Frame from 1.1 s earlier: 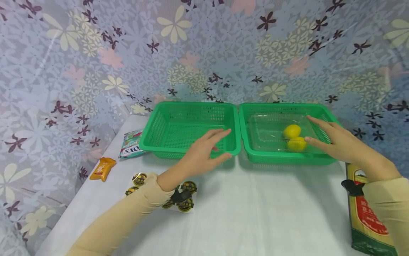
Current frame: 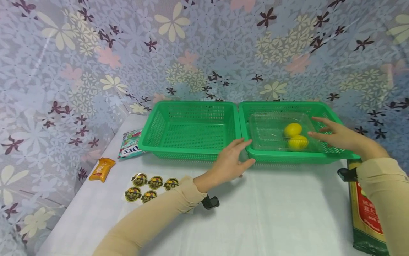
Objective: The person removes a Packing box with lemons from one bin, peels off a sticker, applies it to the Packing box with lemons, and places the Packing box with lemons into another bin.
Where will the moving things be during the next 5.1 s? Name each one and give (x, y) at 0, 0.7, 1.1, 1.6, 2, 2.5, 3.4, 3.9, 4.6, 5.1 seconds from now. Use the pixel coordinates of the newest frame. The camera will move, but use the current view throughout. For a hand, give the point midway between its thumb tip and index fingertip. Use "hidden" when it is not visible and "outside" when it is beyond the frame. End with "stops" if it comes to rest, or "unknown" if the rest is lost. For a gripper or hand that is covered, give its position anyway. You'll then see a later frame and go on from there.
clear plastic box with two lemons: (284, 132) (284, 132) (283, 132) (284, 132) (284, 132) (287, 130) (299, 127) (307, 128) (310, 153) (301, 177)
right hand: (314, 124) (312, 129) (311, 131) (308, 129) (309, 129) (311, 127) (330, 123) (344, 126) (356, 151) (350, 170)

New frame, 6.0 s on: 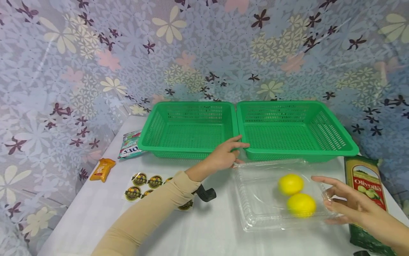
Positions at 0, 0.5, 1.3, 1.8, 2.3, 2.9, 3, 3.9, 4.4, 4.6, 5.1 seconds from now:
clear plastic box with two lemons: (280, 194) (272, 194) (261, 193) (256, 194) (254, 193) (249, 191) stops
left hand: (249, 148) (250, 148) (250, 148) (252, 149) (253, 149) (235, 147) (228, 146) (161, 146) (140, 160) (136, 164) (134, 175)
right hand: (321, 185) (309, 185) (297, 187) (292, 190) (289, 189) (287, 189) (288, 189) (280, 173) (231, 165) (214, 164) (175, 174)

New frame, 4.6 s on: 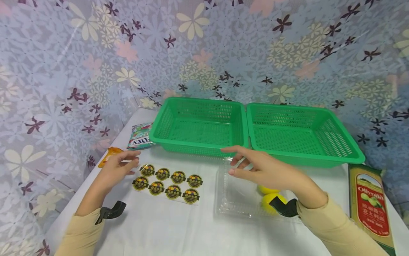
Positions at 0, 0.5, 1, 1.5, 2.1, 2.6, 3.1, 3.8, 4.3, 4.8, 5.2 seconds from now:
left hand: (147, 156) (144, 167) (143, 169) (142, 169) (145, 170) (146, 170) (146, 169) stops
right hand: (229, 160) (189, 168) (166, 170) (157, 168) (161, 170) (157, 172) (153, 167) (154, 165) (154, 165) (156, 165) (157, 166)

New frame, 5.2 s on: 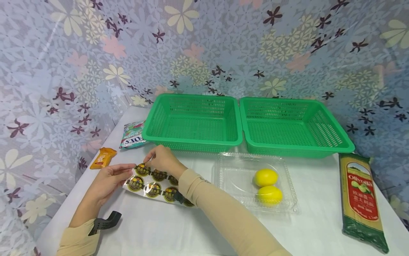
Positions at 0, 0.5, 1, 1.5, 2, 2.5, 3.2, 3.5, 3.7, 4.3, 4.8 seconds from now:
round black and gold sticker: (142, 170) (145, 169) (146, 165) (157, 159) (170, 155) (183, 152) (201, 154) (207, 155) (209, 155) (217, 155) (229, 151)
white sheet of round stickers: (161, 184) (163, 185) (163, 184) (167, 183) (169, 183) (174, 182) stops
left hand: (143, 168) (142, 169) (140, 170) (143, 171) (143, 171) (144, 163) (195, 153) (208, 158) (211, 158) (218, 157) (227, 154)
right hand: (151, 164) (153, 164) (154, 160) (165, 153) (178, 149) (190, 147) (210, 148) (215, 149) (217, 150) (224, 148) (243, 153)

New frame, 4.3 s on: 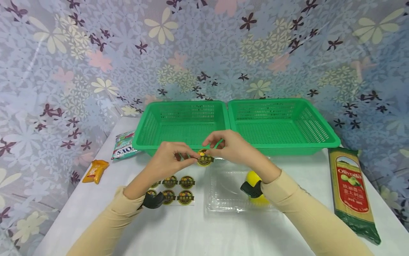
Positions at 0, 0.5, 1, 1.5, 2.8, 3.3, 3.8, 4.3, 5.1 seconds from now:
round black and gold sticker: (204, 158) (216, 154) (228, 159) (237, 163) (244, 174) stops
left hand: (204, 160) (213, 157) (227, 161) (236, 166) (243, 176) (242, 176) (242, 176) (241, 178) (243, 184)
right hand: (210, 151) (228, 154) (240, 159) (249, 163) (256, 173) (253, 174) (254, 175) (254, 177) (252, 183)

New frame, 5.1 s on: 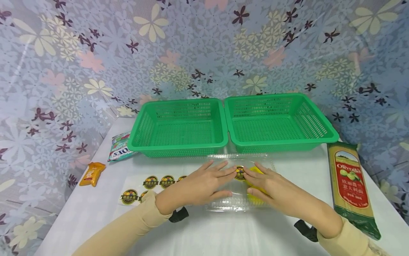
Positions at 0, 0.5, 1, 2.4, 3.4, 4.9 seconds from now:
left hand: (239, 183) (238, 183) (237, 183) (191, 149) (142, 137) (146, 141)
right hand: (248, 182) (249, 183) (251, 182) (273, 171) (271, 175) (271, 176)

